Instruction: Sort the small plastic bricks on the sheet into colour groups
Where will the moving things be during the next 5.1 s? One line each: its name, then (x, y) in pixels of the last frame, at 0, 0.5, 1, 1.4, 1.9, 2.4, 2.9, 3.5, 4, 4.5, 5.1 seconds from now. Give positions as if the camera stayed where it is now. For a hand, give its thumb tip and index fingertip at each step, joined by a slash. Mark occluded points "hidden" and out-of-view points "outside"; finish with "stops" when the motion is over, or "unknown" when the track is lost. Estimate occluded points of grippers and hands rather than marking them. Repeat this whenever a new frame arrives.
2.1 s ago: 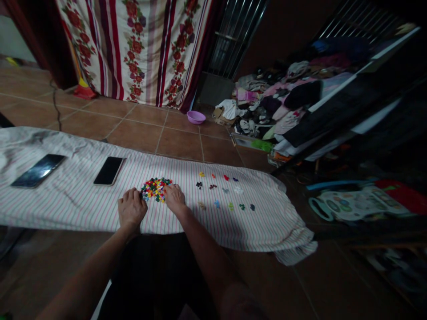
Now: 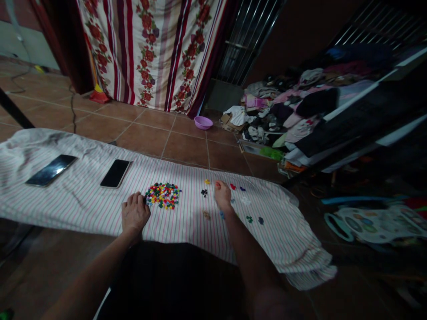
small orange plastic brick: hidden hidden hidden hidden hidden hidden hidden (171, 197) (179, 196) (205, 191) (220, 184)

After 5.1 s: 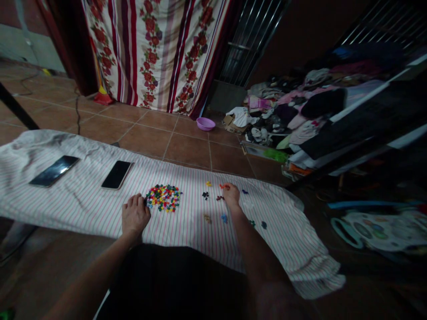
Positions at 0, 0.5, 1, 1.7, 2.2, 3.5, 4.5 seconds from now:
small orange plastic brick: hidden hidden hidden hidden (167, 201) (186, 195) (223, 187)
right hand: (226, 189)/(223, 186) (226, 188)/(221, 185) (222, 187)/(217, 185) (174, 200)/(171, 200) (168, 202)/(166, 203) (186, 196)/(185, 196) (226, 189)/(223, 187)

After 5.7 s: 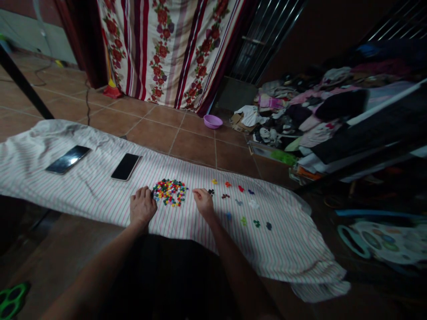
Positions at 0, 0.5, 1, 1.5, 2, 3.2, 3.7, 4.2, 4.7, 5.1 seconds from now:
small orange plastic brick: hidden hidden hidden (176, 197) (178, 198) (224, 187) (233, 187) (230, 186) hidden hidden
right hand: (196, 193)/(192, 192) (182, 201)/(177, 200) (179, 200)/(175, 200) (176, 200)/(173, 199) (179, 200)/(176, 198) (226, 191)/(222, 188) (236, 190)/(233, 185) (231, 189)/(229, 181) (221, 187)/(216, 182) (183, 203)/(180, 201)

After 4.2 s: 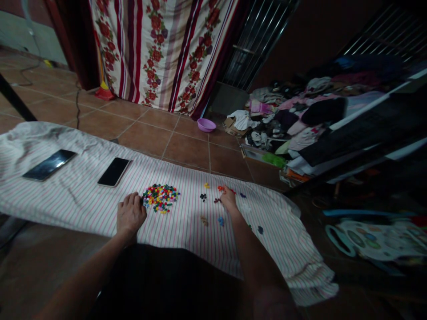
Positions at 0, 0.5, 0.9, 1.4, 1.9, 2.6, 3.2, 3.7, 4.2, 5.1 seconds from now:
small red plastic brick: hidden hidden hidden (169, 211) (173, 212) (187, 214) hidden hidden (234, 193) (233, 192)
right hand: (223, 193)/(221, 185) (212, 191)/(208, 186) (174, 209)/(171, 206) (171, 213)/(168, 213) (175, 215)/(171, 212) (187, 215)/(185, 214) unknown

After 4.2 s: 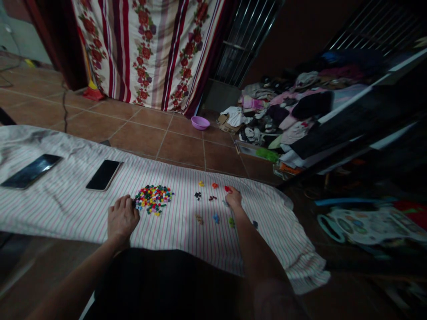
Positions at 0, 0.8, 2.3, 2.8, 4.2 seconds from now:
right hand: (229, 194)/(226, 187) (231, 192)/(228, 186) (160, 209)/(157, 206) (165, 209)/(161, 205) unknown

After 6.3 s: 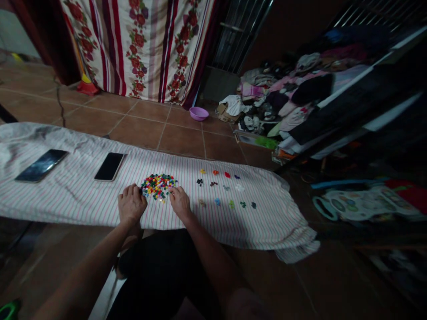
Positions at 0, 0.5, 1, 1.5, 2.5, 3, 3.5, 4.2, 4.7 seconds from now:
small green plastic brick: (170, 191) (186, 203) (241, 215) (244, 206) stops
small dark plastic brick: hidden hidden hidden hidden hidden hidden (169, 195) (177, 210) (214, 214)
right hand: (171, 194)/(168, 193) (187, 206)/(184, 203) (241, 216)/(239, 213) (247, 211)/(245, 206) (246, 209)/(244, 205) (183, 200)/(178, 197) (170, 197)/(167, 195) (178, 209)/(178, 209) (213, 216)/(213, 214)

